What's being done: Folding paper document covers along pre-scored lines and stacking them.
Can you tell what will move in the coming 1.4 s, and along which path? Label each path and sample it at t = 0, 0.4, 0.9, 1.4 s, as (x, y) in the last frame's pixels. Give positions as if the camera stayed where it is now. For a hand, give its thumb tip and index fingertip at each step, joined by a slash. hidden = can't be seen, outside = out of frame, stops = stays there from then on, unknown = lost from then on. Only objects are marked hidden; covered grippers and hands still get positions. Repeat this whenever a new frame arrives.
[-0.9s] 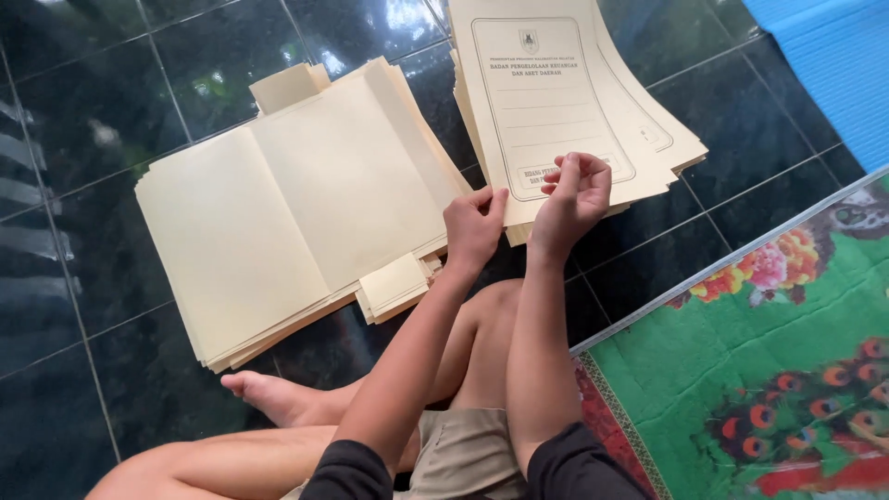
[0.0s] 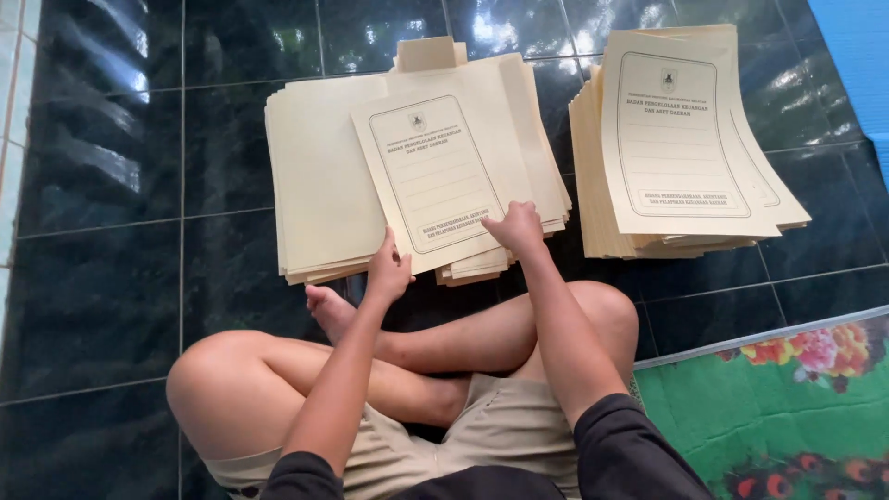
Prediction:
cream printed document cover: (435, 174) (430, 172) (416, 165) (368, 171)
left hand: (407, 257)/(387, 231) (432, 264)/(385, 227) (461, 278)/(450, 270) (434, 255)/(415, 221)
right hand: (481, 223)/(510, 215) (487, 217)/(515, 215) (473, 191)/(482, 180) (438, 217)/(437, 205)

